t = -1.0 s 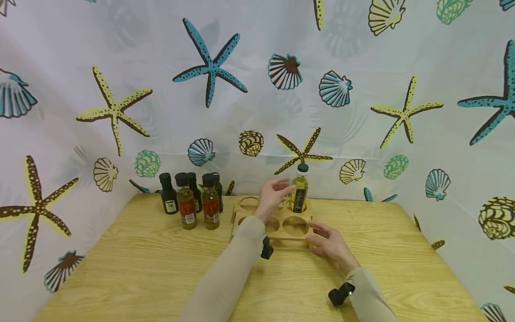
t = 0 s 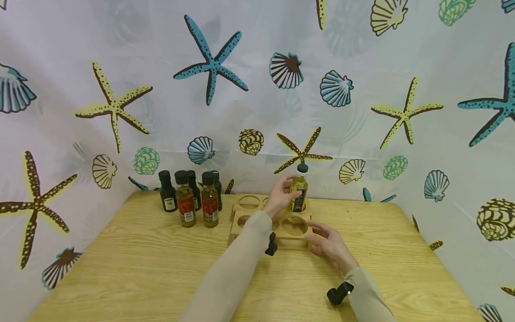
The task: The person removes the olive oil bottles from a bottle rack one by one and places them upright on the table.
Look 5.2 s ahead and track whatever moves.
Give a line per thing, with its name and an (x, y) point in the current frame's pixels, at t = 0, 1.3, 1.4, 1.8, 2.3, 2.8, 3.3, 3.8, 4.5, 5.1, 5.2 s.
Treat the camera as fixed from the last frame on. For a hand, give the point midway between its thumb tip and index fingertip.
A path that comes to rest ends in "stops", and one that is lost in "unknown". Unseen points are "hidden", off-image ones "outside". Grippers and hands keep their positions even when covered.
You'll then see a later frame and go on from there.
yellow olive oil bottle with black label: (299, 191) (290, 183) (288, 181) (277, 179) (262, 178) (255, 180) (253, 184) (242, 187) (232, 191) (225, 194) (223, 196)
left hand: (282, 182) (270, 171) (268, 170) (258, 168) (244, 167) (238, 169) (235, 171) (227, 172) (218, 176) (211, 179) (210, 181)

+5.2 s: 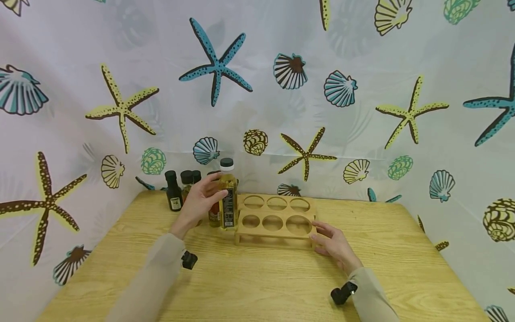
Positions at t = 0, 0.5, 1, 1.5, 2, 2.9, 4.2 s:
yellow olive oil bottle with black label: (228, 195) (220, 201) (209, 203) (191, 204) (177, 207) (163, 201) (164, 197)
left hand: (215, 180) (208, 186) (198, 189) (181, 189) (169, 191) (155, 185) (155, 183)

